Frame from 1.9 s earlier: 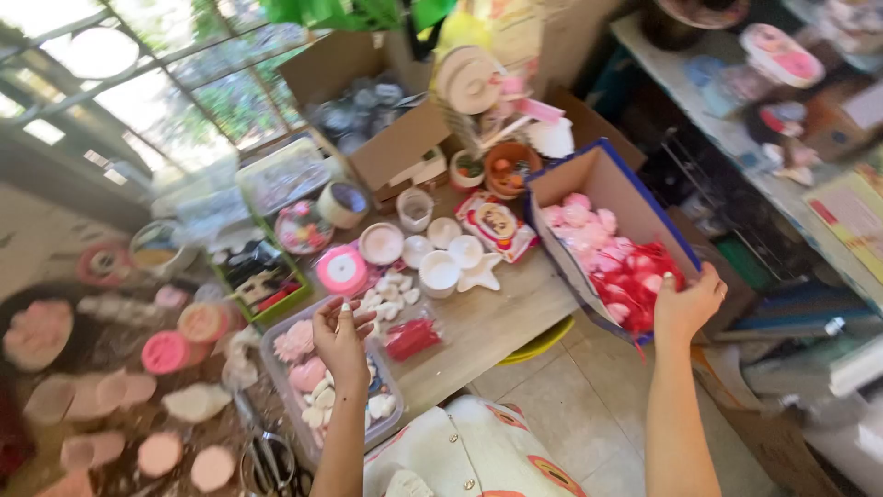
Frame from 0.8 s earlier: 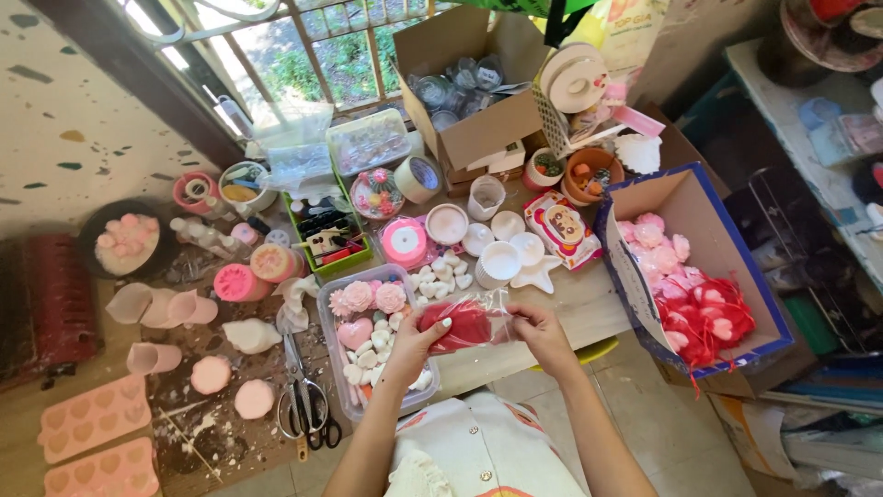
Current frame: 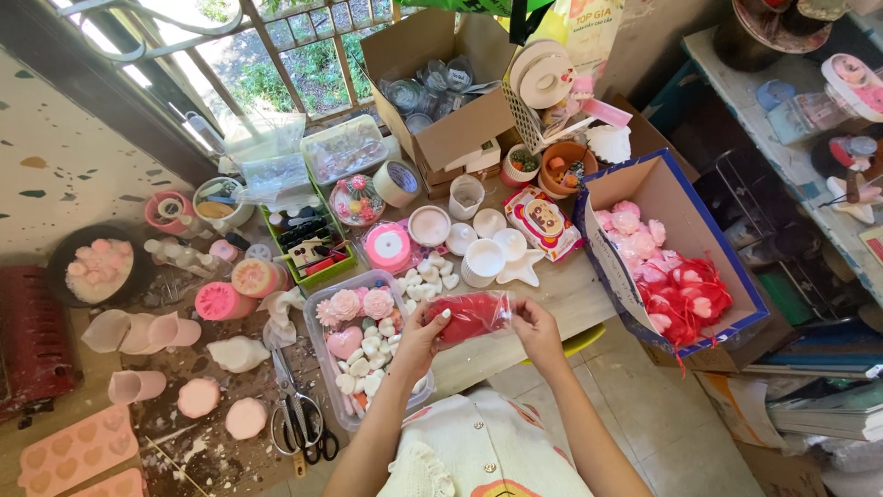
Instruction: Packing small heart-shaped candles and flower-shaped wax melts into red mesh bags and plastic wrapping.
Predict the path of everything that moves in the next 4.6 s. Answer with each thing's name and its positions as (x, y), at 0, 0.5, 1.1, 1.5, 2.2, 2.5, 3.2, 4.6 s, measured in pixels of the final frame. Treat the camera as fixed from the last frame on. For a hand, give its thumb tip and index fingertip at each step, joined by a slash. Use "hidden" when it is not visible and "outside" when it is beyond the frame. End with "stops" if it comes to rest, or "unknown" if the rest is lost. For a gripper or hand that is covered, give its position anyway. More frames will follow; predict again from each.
clear plastic packet of red mesh bags: (466, 316) (456, 318) (448, 316) (463, 324) stops
red mesh drawstring bag: hidden (528, 300) (390, 305) (320, 337) (354, 341) (383, 343) (448, 341) (466, 300)
white heart-shaped candle: hidden hidden hidden hidden (406, 300) (410, 324) (456, 309) (466, 299)
left hand: (446, 313)/(446, 303) (449, 313)/(438, 305) (386, 304)/(386, 305) (307, 338)/(304, 332) (354, 347)/(346, 335) (381, 351)/(379, 334) (451, 340)/(450, 319) (461, 277)/(465, 270)
right hand: (510, 316)/(506, 312) (543, 305)/(540, 301) (458, 315)/(455, 313) (413, 357)/(414, 342) (413, 309)/(411, 296) (429, 325)/(426, 286) (466, 322)/(459, 302) (477, 269)/(478, 268)

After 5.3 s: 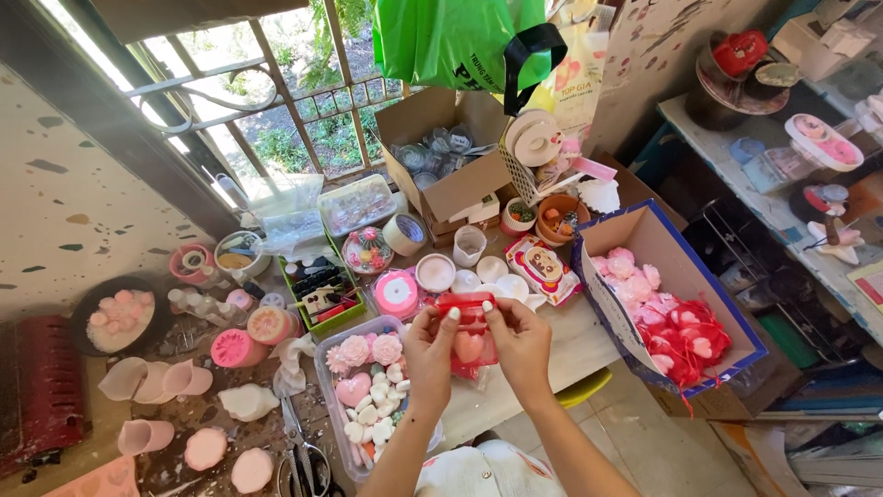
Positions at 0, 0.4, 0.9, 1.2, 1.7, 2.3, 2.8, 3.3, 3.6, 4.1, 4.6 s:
red mesh drawstring bag: (469, 333) (464, 339) (459, 345) (457, 344) (451, 358) (465, 355) (471, 357) (480, 349) (486, 364) (474, 363) (481, 370)
white heart-shaped candle: (468, 347) (467, 353) (458, 353) (456, 354) (454, 367) hidden hidden hidden (486, 374) stops
left hand: (453, 315)/(453, 309) (428, 310)/(445, 309) (401, 317)/(420, 316) (397, 316)/(413, 316) (410, 323)/(424, 326) (459, 332)/(458, 324) (465, 334)/(465, 323) (501, 384)/(463, 304) (486, 348)/(482, 331) (469, 353)/(470, 327) (473, 340)/(471, 321)
right hand: (487, 310)/(486, 304) (488, 310)/(483, 303) (510, 307)/(502, 310) (519, 312)/(511, 313) (463, 340)/(460, 339) (471, 325)/(478, 318) (473, 324)/(466, 320) (501, 310)/(493, 304) (505, 306)/(498, 298) (462, 364)/(457, 356) (495, 343)/(491, 338)

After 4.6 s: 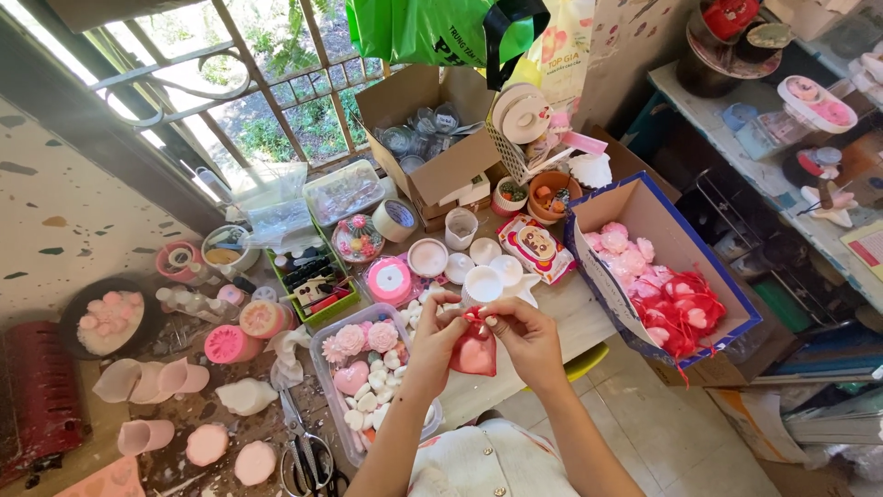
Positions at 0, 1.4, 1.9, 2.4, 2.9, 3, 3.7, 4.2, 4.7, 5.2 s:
left hand: (465, 319)/(463, 300) (472, 316)/(473, 314) (467, 319)/(471, 316) (470, 321)/(473, 323) (462, 311)/(465, 312) (462, 312)/(465, 312) (479, 328)/(454, 296) (469, 324)/(461, 307) (462, 317)/(473, 323) (470, 314)/(474, 313)

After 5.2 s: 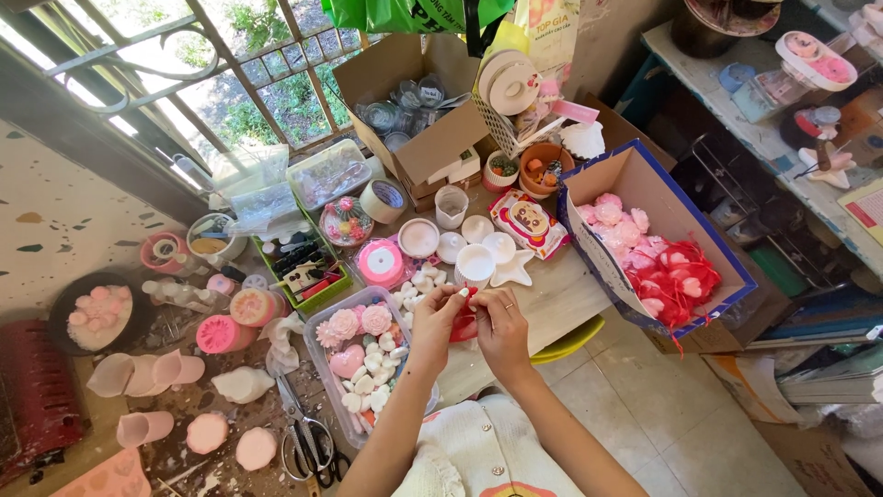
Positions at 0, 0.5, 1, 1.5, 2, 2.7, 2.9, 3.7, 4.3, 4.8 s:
clear plastic packet of red mesh bags: hidden hidden hidden hidden hidden (445, 318) (445, 318) (456, 320) (464, 327) (467, 323)
red mesh drawstring bag: (464, 318) (459, 310) (450, 311) (453, 313) (462, 314) (683, 274) stops
white heart-shaped candle: hidden hidden (452, 323) (455, 325) (553, 308) (686, 284) stops
left hand: (461, 292)/(465, 292) (441, 287)/(446, 287) (418, 281)/(421, 280) (414, 281)/(417, 283) (429, 279)/(429, 276) (351, 314)/(352, 307) (341, 325)/(340, 319) (434, 341)/(424, 317) (455, 350)/(442, 296) (467, 345)/(458, 322)
right hand: (476, 305)/(476, 300) (481, 299)/(482, 295) (497, 294)/(495, 294) (512, 298)/(508, 298) (474, 321)/(484, 295) (611, 273)/(615, 262) (489, 320)/(488, 325) (491, 313)/(486, 299) (493, 326)/(495, 322) (525, 293)/(532, 295)

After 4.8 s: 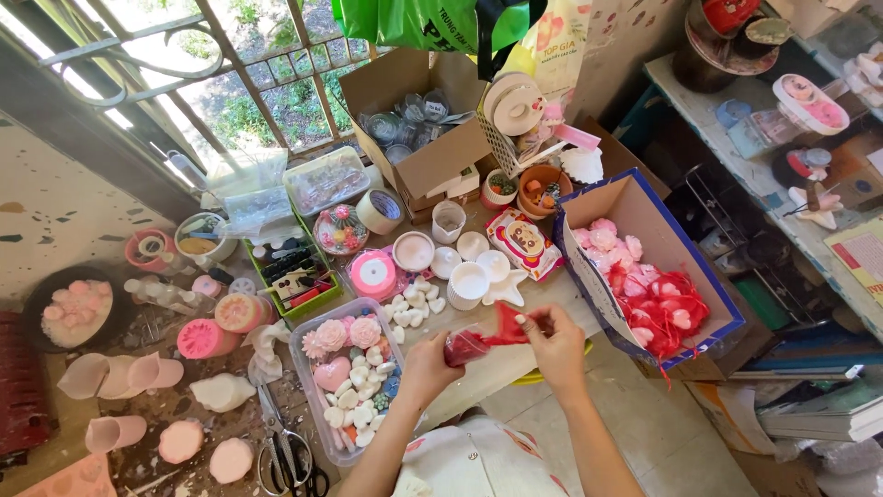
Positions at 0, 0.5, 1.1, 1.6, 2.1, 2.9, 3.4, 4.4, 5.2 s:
clear plastic packet of red mesh bags: (464, 347) (430, 351) (430, 351) (430, 351) (430, 351) (430, 351) (430, 351) hidden hidden
red mesh drawstring bag: (508, 326) (482, 340) (381, 345) (357, 349) (350, 345) (313, 381) (325, 360) (412, 328) (426, 326)
white heart-shaped candle: hidden hidden hidden hidden hidden hidden (392, 328) (418, 325) (426, 333)
left hand: (460, 367)/(452, 343) (470, 344)/(468, 342) (367, 358)/(365, 353) (364, 354)/(362, 355) (354, 359)/(354, 356) (333, 380)/(305, 365) (348, 354)/(322, 346) (431, 325)/(401, 306) (441, 326)/(408, 307)
right hand: (521, 318)/(528, 320) (495, 319)/(497, 314) (426, 330)/(433, 305) (383, 345)/(391, 342) (378, 349)/(360, 327) (396, 369)/(389, 361) (402, 335)/(402, 323) (415, 324)/(421, 316) (424, 341)/(426, 326)

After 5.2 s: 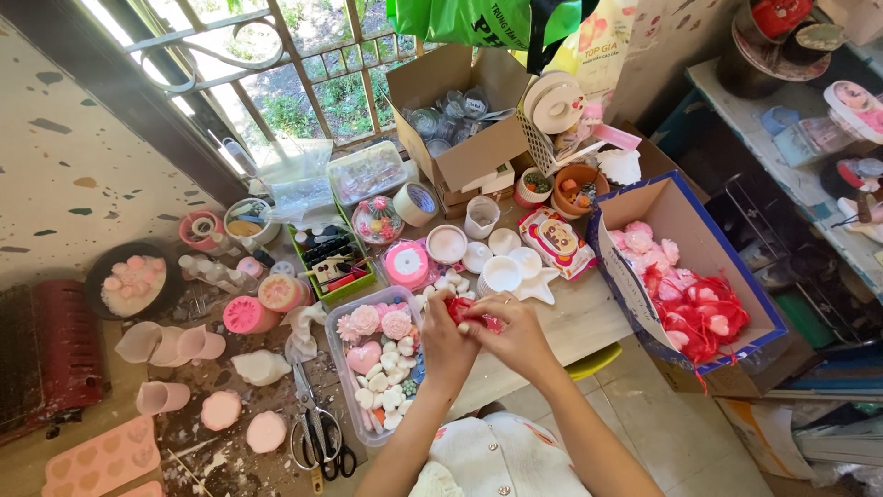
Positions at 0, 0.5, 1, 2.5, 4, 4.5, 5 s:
red mesh drawstring bag: (466, 313) (477, 324) (478, 324) (470, 340) (474, 318) (477, 312) (479, 319)
white heart-shaped candle: (466, 321) (469, 327) (471, 328) (468, 345) hidden (481, 318) (479, 325)
left hand: (480, 316)/(450, 294) (456, 299)/(467, 297) (446, 295)/(464, 290) (427, 308)/(441, 307) (465, 306)/(465, 282) (470, 303)/(449, 270) (473, 299)/(476, 288)
right hand: (464, 328)/(467, 314) (494, 304)/(496, 291) (508, 305)/(505, 303) (510, 329)/(505, 328) (468, 304)/(474, 282) (479, 284)/(475, 277) (484, 295)/(478, 290)

